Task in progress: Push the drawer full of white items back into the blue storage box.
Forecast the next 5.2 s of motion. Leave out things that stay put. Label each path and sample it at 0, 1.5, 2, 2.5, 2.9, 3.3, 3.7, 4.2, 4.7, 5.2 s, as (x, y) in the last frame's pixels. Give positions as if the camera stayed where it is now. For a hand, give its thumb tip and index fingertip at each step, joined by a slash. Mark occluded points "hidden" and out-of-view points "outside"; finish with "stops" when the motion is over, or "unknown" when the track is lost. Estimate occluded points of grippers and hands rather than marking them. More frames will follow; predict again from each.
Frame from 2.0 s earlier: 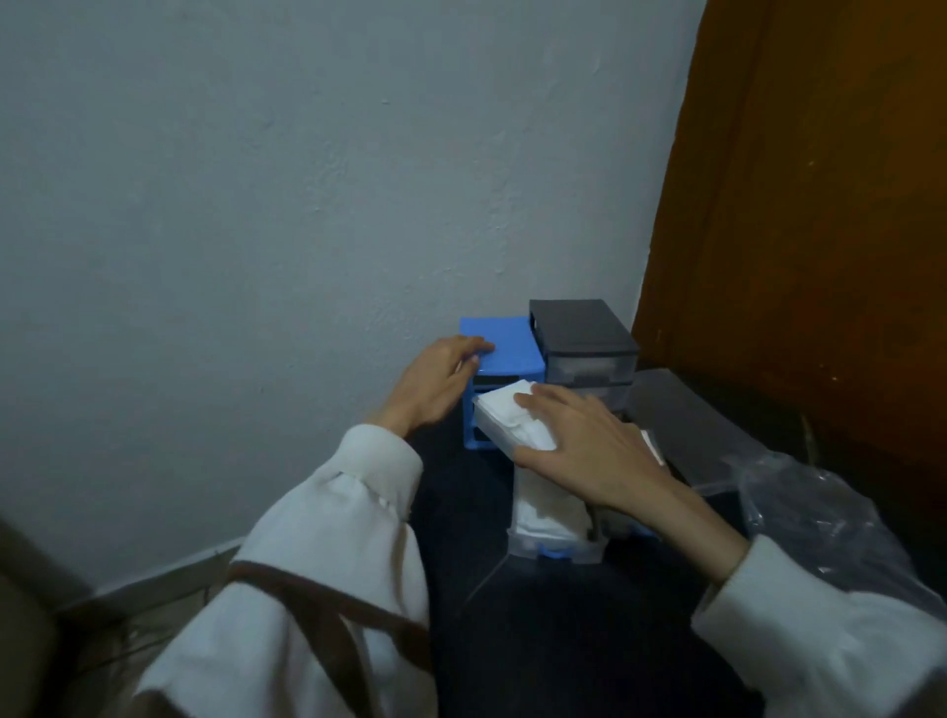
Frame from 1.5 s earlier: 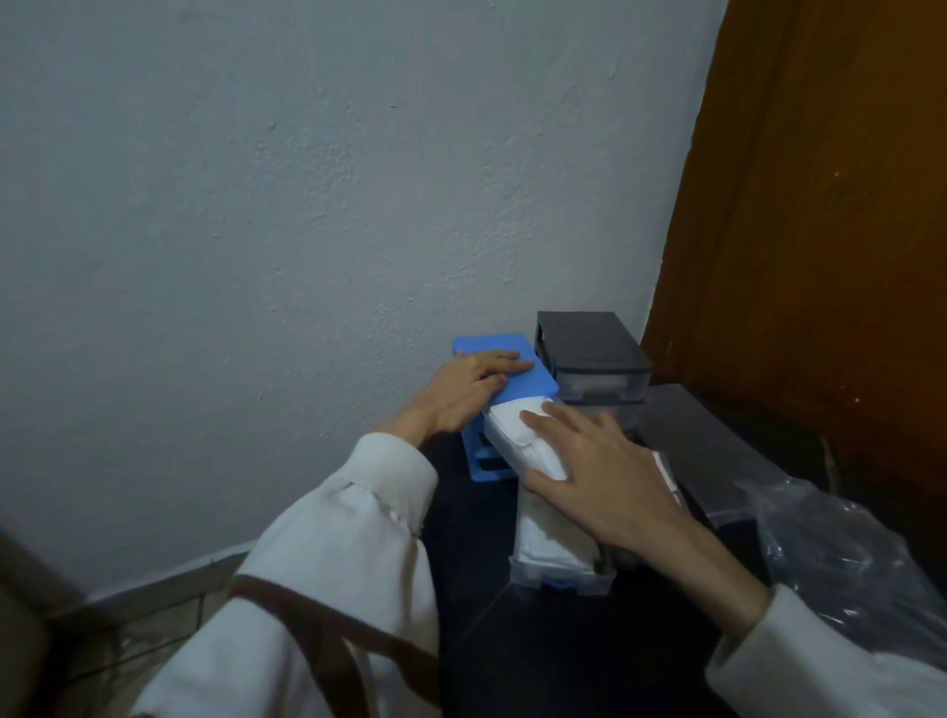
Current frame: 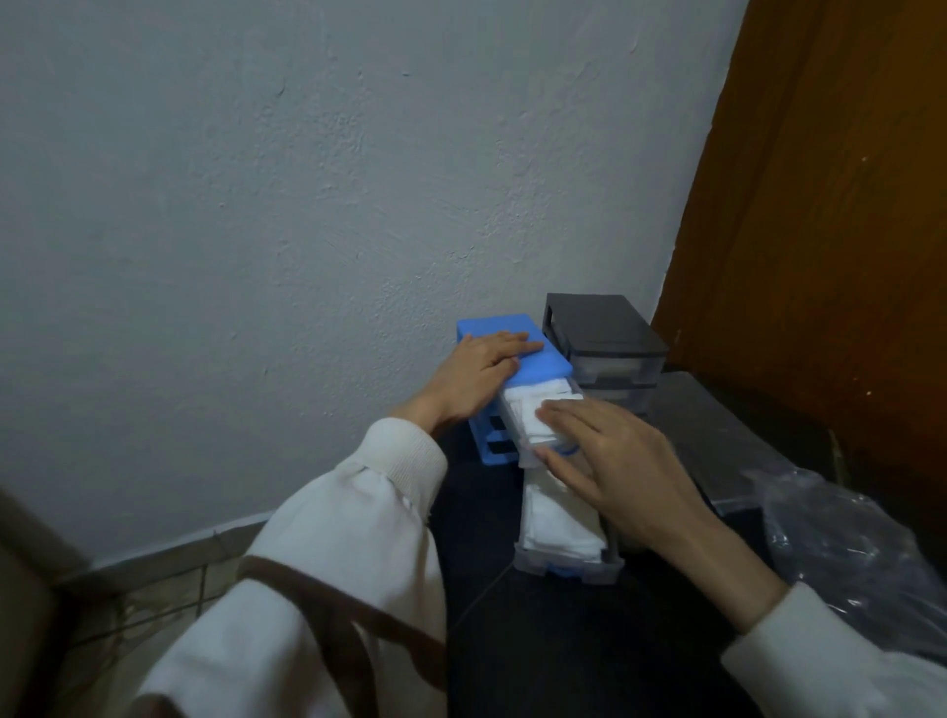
clear drawer of white items: (545, 420) (530, 393) stops
clear drawer of white items: (565, 529) (534, 495) (543, 456) (537, 451) (543, 456) (536, 440) (524, 429) (519, 429) (512, 422) (528, 421)
clear drawer of white items: (664, 489) (664, 489) (664, 489) (664, 489) (664, 489) (664, 489) (664, 489) (664, 489) (664, 489) (596, 487)
right hand: (536, 445)/(540, 415) (498, 533)/(516, 450) (508, 473)/(525, 406) (500, 455)/(514, 404) (522, 494)/(517, 421) (529, 468)/(525, 438) (530, 438)/(518, 428) (534, 445)/(521, 429) (539, 427)/(546, 412) (564, 498)/(582, 424)

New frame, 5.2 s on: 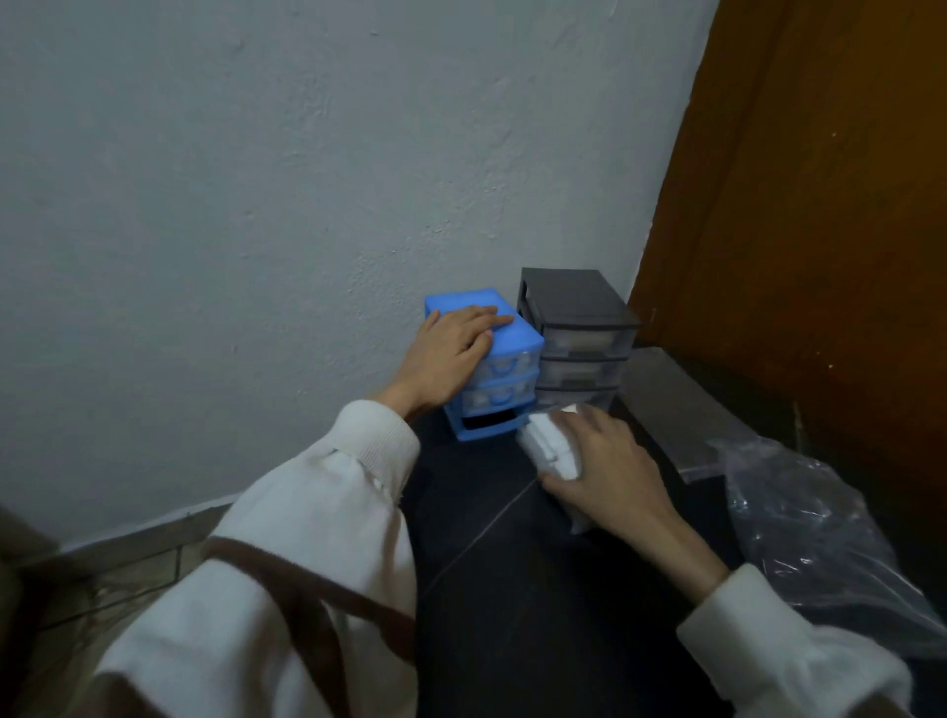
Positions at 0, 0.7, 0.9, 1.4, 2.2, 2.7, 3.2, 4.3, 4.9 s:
clear drawer of white items: (562, 454) (516, 446) (509, 443) (513, 452) (505, 437) (499, 430) (494, 427) (484, 411) (484, 411)
left hand: (491, 330)/(507, 315) (490, 328)/(510, 313) (490, 329)/(512, 313) (489, 329)/(509, 312) (491, 328)/(508, 314) (488, 329)/(509, 311) (489, 329)/(509, 312) (470, 338)/(449, 306) (465, 333)/(462, 308)
right hand: (536, 469)/(554, 397) (492, 456)/(513, 408) (480, 445)/(502, 407) (501, 496)/(495, 423) (502, 463)/(491, 418) (514, 447)/(505, 429) (508, 430)/(512, 426) (512, 403)/(524, 367) (497, 411)/(490, 371)

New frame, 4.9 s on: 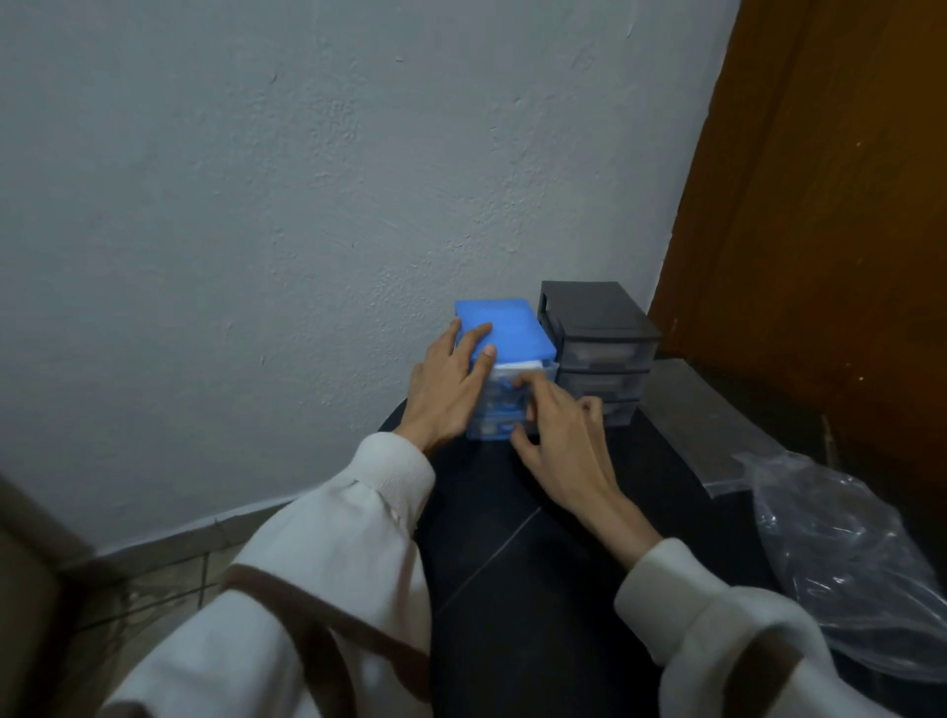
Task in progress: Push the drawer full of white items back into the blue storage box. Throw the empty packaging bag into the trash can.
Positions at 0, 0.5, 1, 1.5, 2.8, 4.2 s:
clear drawer of white items: (515, 378) (515, 379) (509, 376) (512, 357) stops
crumpled clear plastic bag: (839, 558) (839, 558) (839, 558) (839, 558) (871, 584) (944, 456)
left hand: (486, 346)/(483, 321) (491, 345)/(486, 320) (482, 330)/(490, 319) (491, 338)/(473, 313) (849, 481)/(845, 451) (746, 448)/(786, 353)
right hand: (519, 423)/(512, 383) (533, 412)/(544, 374) (533, 371)/(542, 357) (543, 389)/(540, 345) (870, 604)/(878, 508) outside

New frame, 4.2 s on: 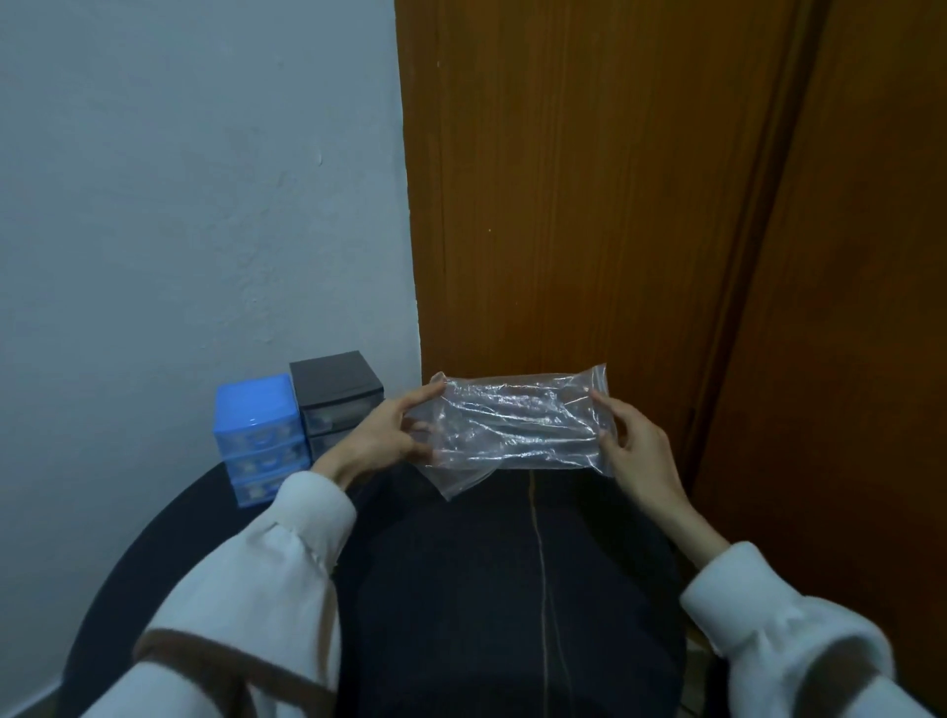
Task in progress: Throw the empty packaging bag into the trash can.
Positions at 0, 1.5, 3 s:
crumpled clear plastic bag: (519, 422) (502, 464) outside
flat translucent plastic bag: (453, 471) (482, 468) outside
left hand: (439, 454)/(451, 379) (446, 477)/(448, 453) (689, 586)/(664, 528)
right hand: (600, 430)/(593, 384) (537, 480)/(534, 447) outside/(884, 655)

